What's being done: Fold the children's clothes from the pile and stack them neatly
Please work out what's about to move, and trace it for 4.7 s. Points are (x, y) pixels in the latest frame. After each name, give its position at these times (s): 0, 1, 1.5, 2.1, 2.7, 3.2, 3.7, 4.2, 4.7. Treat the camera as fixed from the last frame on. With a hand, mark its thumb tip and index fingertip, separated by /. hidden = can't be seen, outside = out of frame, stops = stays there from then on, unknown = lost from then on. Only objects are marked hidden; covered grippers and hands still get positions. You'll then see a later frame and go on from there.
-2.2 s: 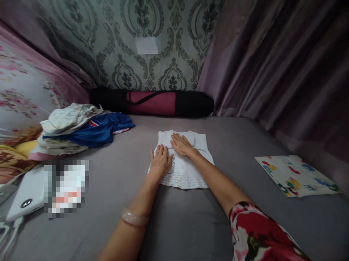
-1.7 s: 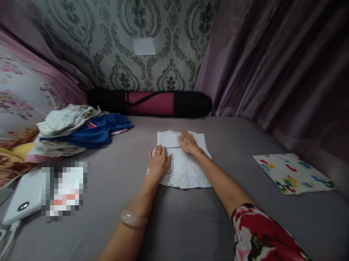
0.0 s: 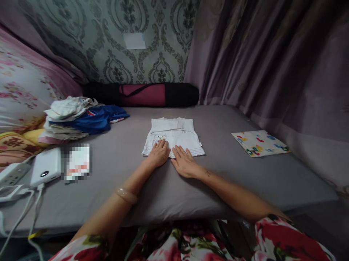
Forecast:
white baby shirt: (173, 138) (173, 138) (173, 138) (173, 138) (173, 137) (173, 130) (173, 127) stops
left hand: (169, 150)/(168, 143) (163, 141)/(161, 135) (155, 152)/(155, 144) (144, 155)/(152, 156) (146, 150)/(152, 148) (152, 130)/(154, 131) (156, 117)/(158, 120) (155, 120)/(155, 122) (153, 119)/(151, 121)
right hand: (172, 159)/(173, 149) (188, 141)/(188, 135) (193, 157)/(189, 149) (202, 157)/(195, 154) (203, 151)/(194, 148) (197, 131)/(194, 130) (190, 120)/(189, 119) (192, 121)/(192, 120) (193, 119)/(193, 119)

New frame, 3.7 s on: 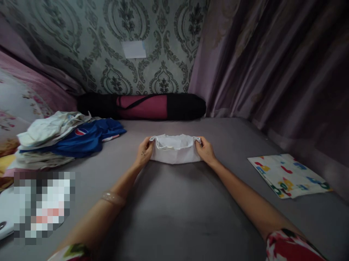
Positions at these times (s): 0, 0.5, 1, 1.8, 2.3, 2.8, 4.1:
left hand: (155, 140)/(156, 141) (154, 138)/(154, 140) (152, 138)/(149, 139) (164, 137)/(165, 136) (167, 139)/(168, 137) (173, 148)/(171, 140) (155, 149)/(154, 143)
right hand: (196, 141)/(194, 139) (197, 140)/(197, 138) (199, 138)/(199, 138) (184, 142)/(181, 139) (181, 142)/(179, 138) (175, 148)/(173, 140) (189, 146)/(191, 139)

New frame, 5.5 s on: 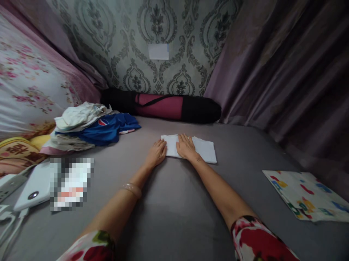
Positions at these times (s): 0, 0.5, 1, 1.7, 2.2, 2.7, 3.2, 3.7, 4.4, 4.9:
left hand: (166, 147)/(168, 143) (165, 146)/(167, 142) (160, 141)/(162, 138) (160, 139)/(161, 138) (184, 143)/(184, 137) (185, 144)/(184, 139) (183, 144)/(182, 138) (185, 145)/(183, 139) (176, 142)/(171, 137) (169, 141)/(163, 136)
right hand: (177, 143)/(179, 136) (173, 143)/(176, 136) (167, 142)/(171, 136) (174, 143)/(175, 135) (189, 144)/(189, 136) (187, 146)/(187, 139) (185, 145)/(184, 140) (189, 144)/(190, 139) (199, 144)/(203, 140) (206, 145)/(210, 142)

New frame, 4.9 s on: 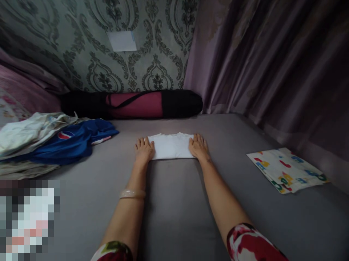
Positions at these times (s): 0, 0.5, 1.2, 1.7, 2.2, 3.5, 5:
white baby shirt: (172, 146) (172, 146) (172, 146) (171, 146) (173, 146) (174, 186) (167, 182)
left hand: (152, 142)/(145, 138) (170, 145)/(167, 138) (168, 144)/(167, 138) (155, 140)/(157, 136) (156, 140)/(157, 137) (138, 192)/(151, 186) (163, 166)/(160, 157)
right hand: (191, 139)/(195, 135) (177, 142)/(178, 136) (173, 142)/(172, 137) (191, 138)/(188, 135) (190, 138)/(190, 133) (210, 180)/(199, 179) (177, 163)/(176, 153)

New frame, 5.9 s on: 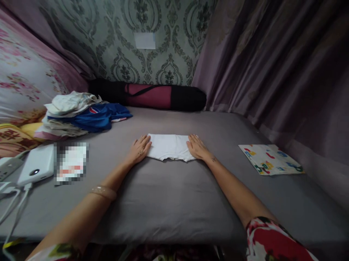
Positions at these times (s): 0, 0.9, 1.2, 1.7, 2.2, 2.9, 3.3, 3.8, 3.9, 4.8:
left hand: (150, 143)/(151, 137) (150, 143)/(149, 137) (149, 142)/(149, 137) (146, 140)/(148, 136) (145, 140)/(148, 136) (147, 138)/(149, 134) (167, 143)/(167, 138) (165, 142)/(163, 136) (164, 143)/(163, 137) (155, 142)/(152, 136)
right hand: (188, 142)/(189, 136) (171, 142)/(173, 135) (168, 141)/(170, 135) (159, 141)/(161, 134) (153, 144)/(156, 136) (155, 141)/(157, 132) (168, 144)/(167, 137) (171, 142)/(173, 135) (171, 142)/(173, 136) (184, 143)/(186, 137)

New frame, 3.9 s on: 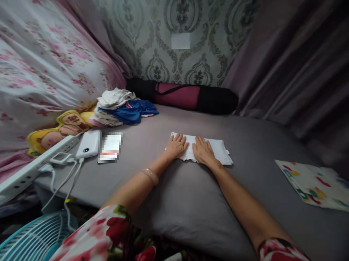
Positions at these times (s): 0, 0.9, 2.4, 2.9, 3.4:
white baby shirt: (197, 149) (197, 149) (303, 170) outside outside
left hand: (188, 144)/(186, 138) (179, 141)/(175, 135) (254, 148)/(247, 141) (312, 168)/(307, 159) (296, 178)/(289, 169)
right hand: (194, 145)/(196, 138) (208, 147)/(210, 141) (297, 169)/(293, 165) unknown

